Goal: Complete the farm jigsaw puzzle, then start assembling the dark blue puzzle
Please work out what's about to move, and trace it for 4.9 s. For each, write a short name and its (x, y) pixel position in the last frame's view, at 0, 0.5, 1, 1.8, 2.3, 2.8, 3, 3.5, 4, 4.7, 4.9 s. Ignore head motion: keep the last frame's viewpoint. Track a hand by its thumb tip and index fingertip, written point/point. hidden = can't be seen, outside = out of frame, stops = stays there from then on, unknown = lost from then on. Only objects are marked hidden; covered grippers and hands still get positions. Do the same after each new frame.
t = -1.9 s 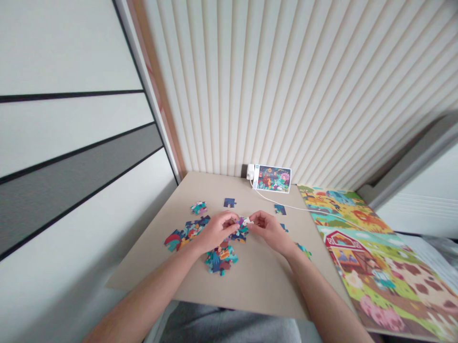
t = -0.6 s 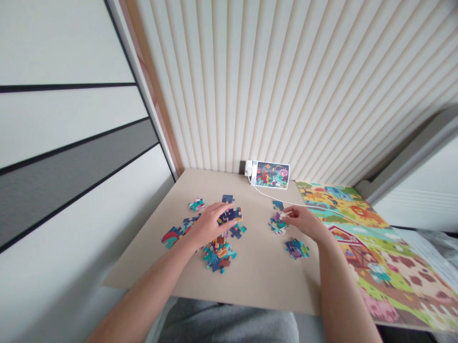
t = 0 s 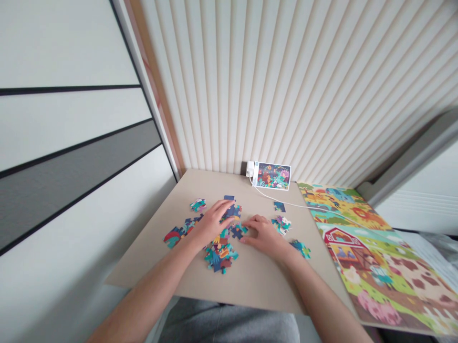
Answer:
blue and teal puzzle piece: (240, 231) (242, 229) (234, 214) (200, 200) (197, 200) (197, 200) (197, 200) hidden hidden hidden hidden
blue and yellow puzzle piece: hidden hidden hidden (229, 215) (223, 207) (223, 213) (222, 214) (209, 199) (208, 198) (198, 200) (198, 200)
blue and orange puzzle piece: hidden hidden hidden hidden (237, 204) (230, 213) (231, 216) (271, 215) (273, 220) hidden hidden
dark blue patterned puzzle piece: hidden hidden hidden hidden hidden hidden hidden hidden (226, 217) (266, 212) (271, 216)
left hand: (234, 217)/(237, 202) (229, 212)/(232, 200) (233, 215)/(237, 203) (199, 202)/(203, 193) (222, 214)/(225, 205) (224, 221)/(229, 210) (225, 219)/(227, 218) (208, 200)/(209, 194) (203, 198)/(207, 194) (223, 223)/(226, 213) (223, 225)/(227, 214)
right hand: (242, 239)/(241, 226) (249, 234)/(248, 230) (239, 215)/(241, 213) (233, 214)/(235, 217) (238, 206)/(236, 207) (229, 216)/(230, 219) (228, 219)/(237, 226) (273, 212)/(277, 221) (233, 221)/(230, 214) (271, 209)/(273, 219) (276, 213)/(280, 211)

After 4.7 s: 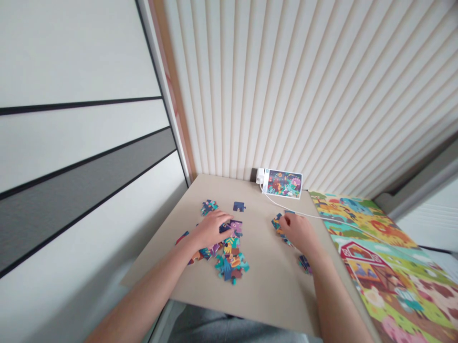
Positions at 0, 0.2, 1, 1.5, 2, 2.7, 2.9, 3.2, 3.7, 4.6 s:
purple and pink puzzle piece: (235, 228) (236, 229) (279, 226) stops
yellow and turquoise puzzle piece: hidden hidden (229, 249) (231, 246) (242, 229) (233, 236) (222, 225) (210, 204) stops
orange, brown and blue puzzle piece: hidden hidden hidden hidden (239, 261) (239, 261) (239, 261) (240, 261) (245, 246) (233, 214)
left hand: (233, 230)/(237, 220) (234, 232)/(238, 221) (214, 211)/(218, 206) (211, 252)/(215, 235) (211, 254)/(212, 232) (232, 248)/(231, 230) (219, 231)/(219, 222) (207, 204)/(208, 197) (218, 213)/(222, 207) (229, 223)/(234, 208)
right hand: (283, 218)/(285, 229) (288, 222)/(292, 220) (285, 221)/(285, 218) (236, 251)/(236, 239) (248, 232)/(249, 231) (243, 242)/(241, 236) (240, 246)/(238, 242) (239, 282)/(235, 260) (244, 249)/(249, 248) (239, 250)/(237, 223)

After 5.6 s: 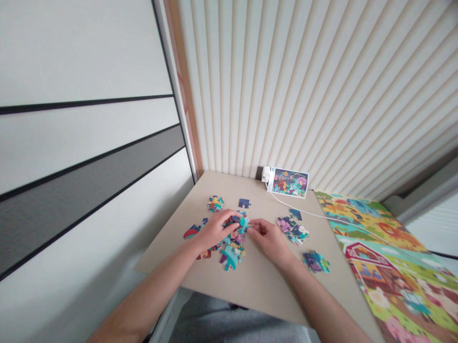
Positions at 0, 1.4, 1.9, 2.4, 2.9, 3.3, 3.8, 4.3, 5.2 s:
teal and purple puzzle piece: (240, 225) (215, 202) hidden hidden hidden hidden hidden hidden hidden
turquoise puzzle piece: (230, 256) (241, 224) (218, 203) (223, 204) (223, 204) hidden hidden hidden hidden
light blue puzzle piece: hidden hidden (224, 234) (230, 230) (220, 199) (221, 201) (221, 201) (221, 201) hidden
pink and teal puzzle piece: hidden hidden hidden hidden hidden (241, 231) (244, 230) (245, 219) (218, 200)
left hand: (237, 224)/(241, 217) (233, 220)/(238, 213) (216, 204)/(214, 196) (228, 212)/(227, 218) (217, 202)/(217, 201) (226, 212)/(226, 210) (233, 230)/(236, 217) (233, 224)/(235, 219) (216, 202)/(214, 201)
right hand: (249, 229)/(248, 227) (249, 227)/(248, 225) (231, 237)/(230, 223) (236, 234)/(237, 230) (237, 233)/(238, 221) (240, 236)/(241, 232) (240, 234)/(241, 228) (253, 219)/(253, 218) (246, 244)/(245, 228)

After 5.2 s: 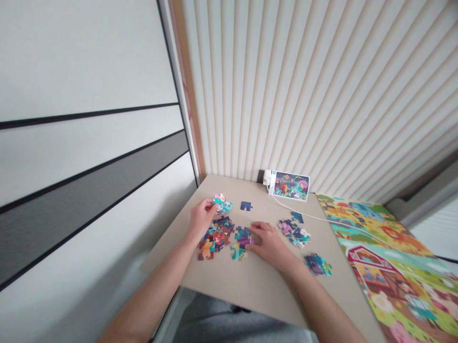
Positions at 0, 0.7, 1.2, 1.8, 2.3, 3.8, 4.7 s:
purple puzzle piece: (245, 242) (247, 235) (247, 225) (256, 219) (262, 219) hidden hidden
green and yellow puzzle piece: (238, 252) (238, 252) (238, 252) (238, 252) (238, 252) (259, 226) hidden
left hand: (219, 204)/(217, 204) (218, 205)/(219, 202) (239, 231)/(243, 219) (232, 219)/(235, 217) (235, 229)/(240, 223) (224, 250)/(230, 239) (232, 263)/(233, 249)
right hand: (247, 246)/(247, 230) (254, 236)/(253, 236) (253, 232)/(250, 220) (262, 221)/(261, 221) (244, 240)/(245, 229) (263, 230)/(264, 224) (250, 238)/(249, 230)

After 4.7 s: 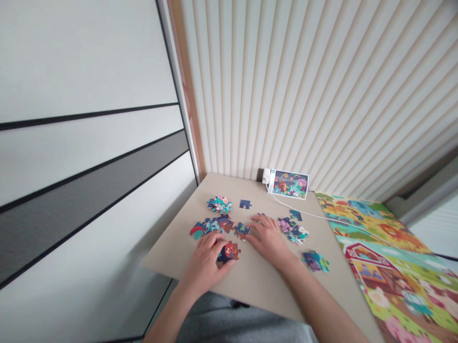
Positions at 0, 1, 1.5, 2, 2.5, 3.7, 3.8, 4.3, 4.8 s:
navy and red puzzle piece: (229, 252) (229, 247) (230, 247) (266, 264) stops
slate blue patterned puzzle piece: (242, 231) (247, 231) (252, 225) (257, 221) (252, 226) (234, 244) (234, 244) (220, 201) (222, 204)
left hand: (231, 259)/(232, 246) (226, 253)/(227, 230) (227, 255)/(229, 232) (245, 269)/(253, 253) (228, 259)/(235, 241) (231, 252)/(233, 244) (229, 249)/(232, 245) (217, 196)/(219, 193) (217, 196)/(219, 192)
right hand: (248, 235)/(247, 227) (254, 226)/(252, 224) (259, 220)/(258, 220) (263, 217)/(262, 217) (259, 221)/(257, 220) (241, 237)/(241, 236) (242, 236)/(241, 236) (247, 234)/(243, 237) (228, 242)/(223, 226)

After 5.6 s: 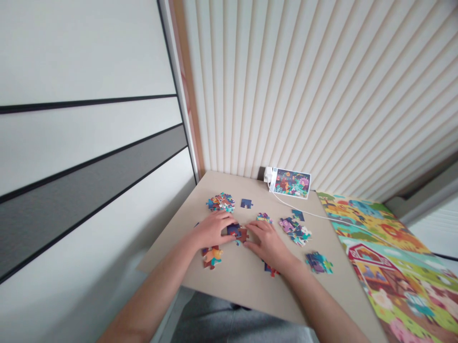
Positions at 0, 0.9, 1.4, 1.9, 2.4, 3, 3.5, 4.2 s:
brown puzzle piece: (242, 233) (256, 219) (250, 224) (227, 203) (225, 203) stops
navy puzzle piece with orange spot: (233, 230) (240, 225) (243, 238) (244, 239) (246, 236) (248, 233) stops
red and teal puzzle piece: (197, 231) (197, 231) (197, 231) hidden hidden (199, 231) (202, 242) (222, 242)
left hand: (235, 238)/(240, 225) (237, 231)/(245, 214) (241, 246)/(246, 212) (228, 209)/(231, 198) (219, 200)/(221, 195) (205, 233)/(204, 218) (210, 246)/(209, 225) (225, 244)/(225, 236)
right hand: (247, 242)/(243, 228) (264, 223)/(260, 211) (259, 224)/(258, 215) (243, 248)/(239, 229) (246, 242)/(243, 233) (249, 238)/(245, 233) (249, 239)/(244, 235) (254, 233)/(249, 230)

